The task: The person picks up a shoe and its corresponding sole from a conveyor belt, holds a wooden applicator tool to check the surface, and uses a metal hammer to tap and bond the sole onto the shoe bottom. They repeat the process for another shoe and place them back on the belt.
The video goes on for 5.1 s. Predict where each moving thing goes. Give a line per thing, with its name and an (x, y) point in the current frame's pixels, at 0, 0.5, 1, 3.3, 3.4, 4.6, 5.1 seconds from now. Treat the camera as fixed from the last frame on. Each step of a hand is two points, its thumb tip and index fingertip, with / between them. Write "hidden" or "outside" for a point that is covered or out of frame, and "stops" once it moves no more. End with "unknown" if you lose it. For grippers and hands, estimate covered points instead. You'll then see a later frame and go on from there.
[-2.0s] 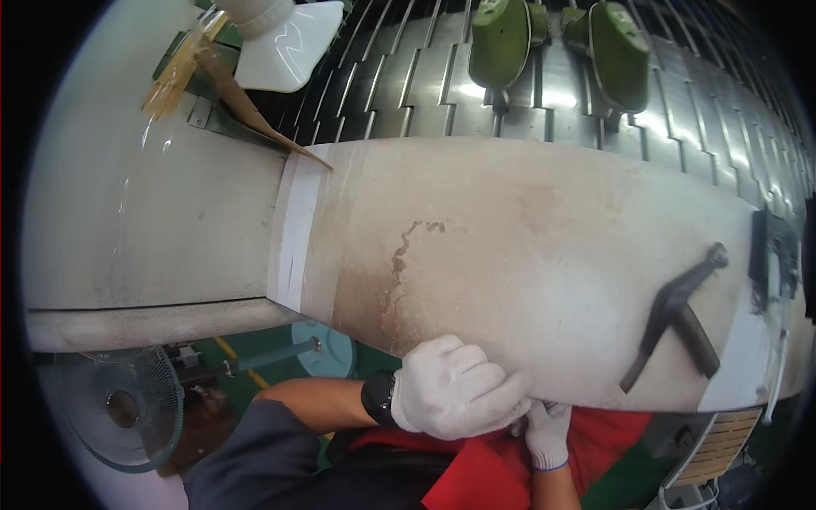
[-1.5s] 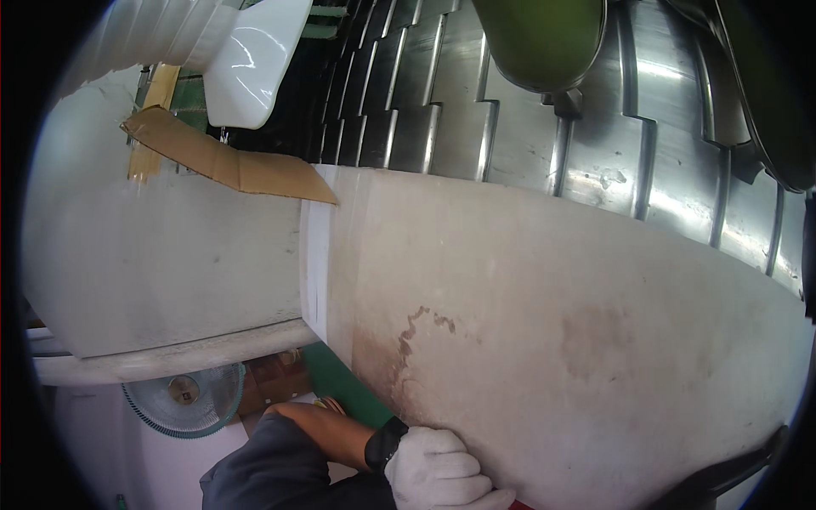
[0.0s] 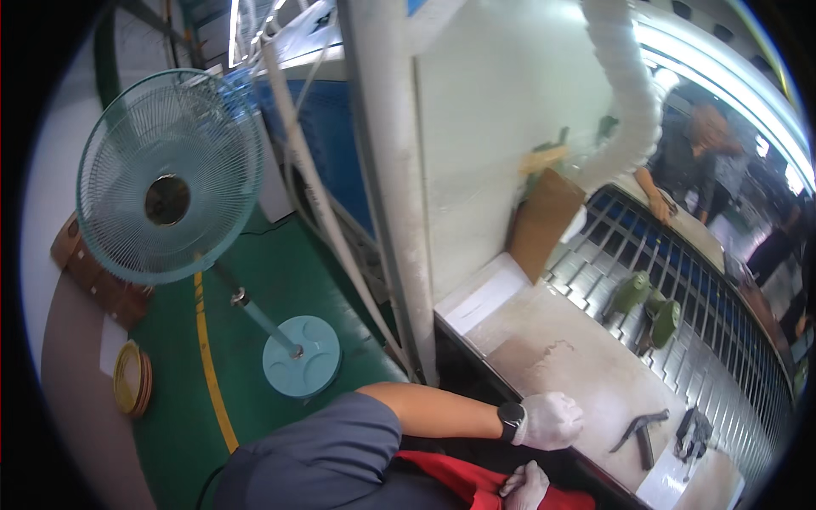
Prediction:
left hand: (571, 428)/(566, 424) (540, 503)/(545, 499) (549, 483)/(554, 478) stops
right hand: (533, 458)/(519, 466) (512, 461)/(509, 457) (512, 459)/(517, 451) (518, 467)/(517, 459) (520, 468)/(517, 459) (519, 455)/(521, 446) (533, 460)/(530, 449)

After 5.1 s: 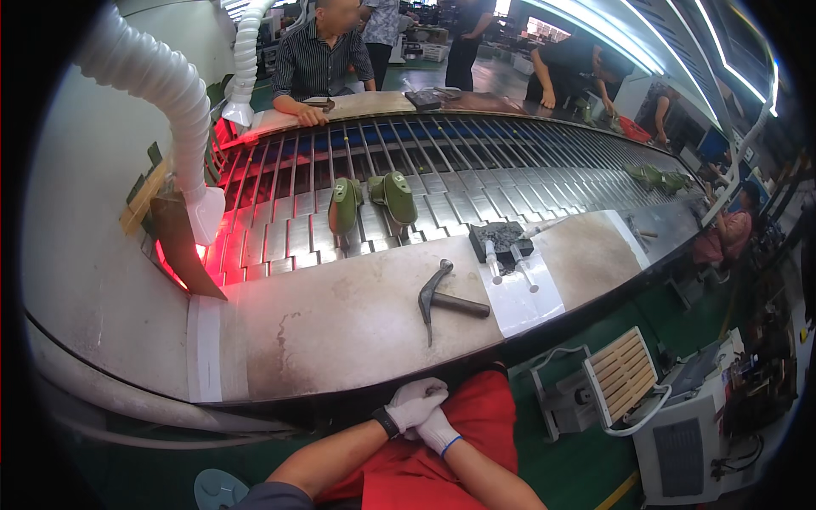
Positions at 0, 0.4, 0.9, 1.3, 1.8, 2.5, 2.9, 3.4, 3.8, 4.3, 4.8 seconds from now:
right hand: (419, 390)/(407, 384) (414, 396)/(404, 390) (413, 395)/(404, 389) (420, 392)/(409, 384) (418, 392)/(406, 385) (414, 395)/(404, 387) (409, 395)/(399, 390) (411, 390)/(401, 386) (399, 402)/(395, 393) (391, 405)/(387, 397) (397, 402)/(395, 397)

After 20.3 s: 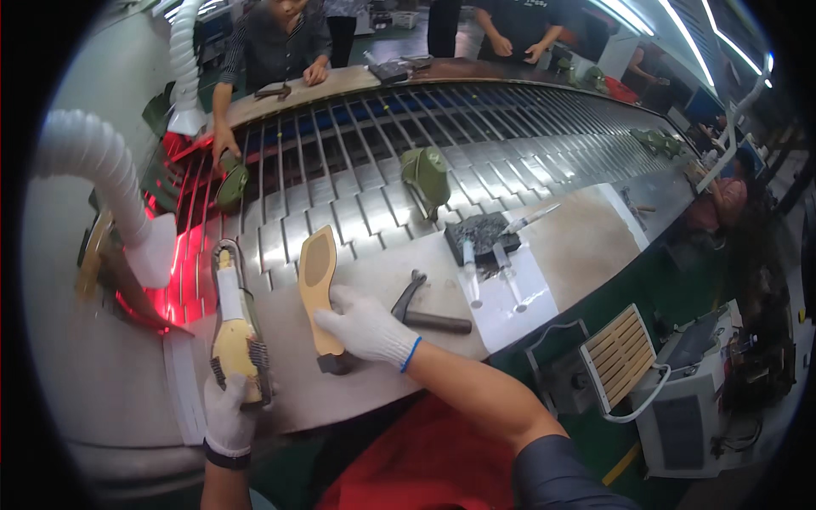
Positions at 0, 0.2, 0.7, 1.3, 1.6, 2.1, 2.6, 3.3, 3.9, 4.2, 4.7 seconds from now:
metallic shoe upper on a green last: (237, 325) (256, 365) (262, 376) (191, 377) (182, 379) (233, 405) (203, 422) (212, 432) (232, 436) (253, 452) (278, 416)
tan heeled shoe sole: (320, 296) (326, 328) (316, 326) (318, 328) (334, 345) (394, 428) (308, 435) (275, 453) (291, 438) (298, 445) (321, 406)
left hand: (233, 355)/(243, 332) (262, 423)/(247, 392) (268, 431)/(228, 408) (153, 353)/(145, 328) (137, 357)/(136, 323) (194, 368)/(197, 315) (208, 470)/(235, 359) (263, 503)/(246, 383) (252, 468)/(257, 374) (200, 393)/(281, 352) (250, 357)/(283, 295)
right hand: (324, 296)/(328, 290) (350, 293)/(359, 270) (315, 334)/(327, 351) (327, 347)/(334, 343) (378, 390)/(380, 376) (385, 443)/(372, 439) (301, 466)/(295, 440) (299, 470)/(293, 470) (323, 458)/(309, 451) (318, 453)/(305, 433) (331, 408)/(318, 393)

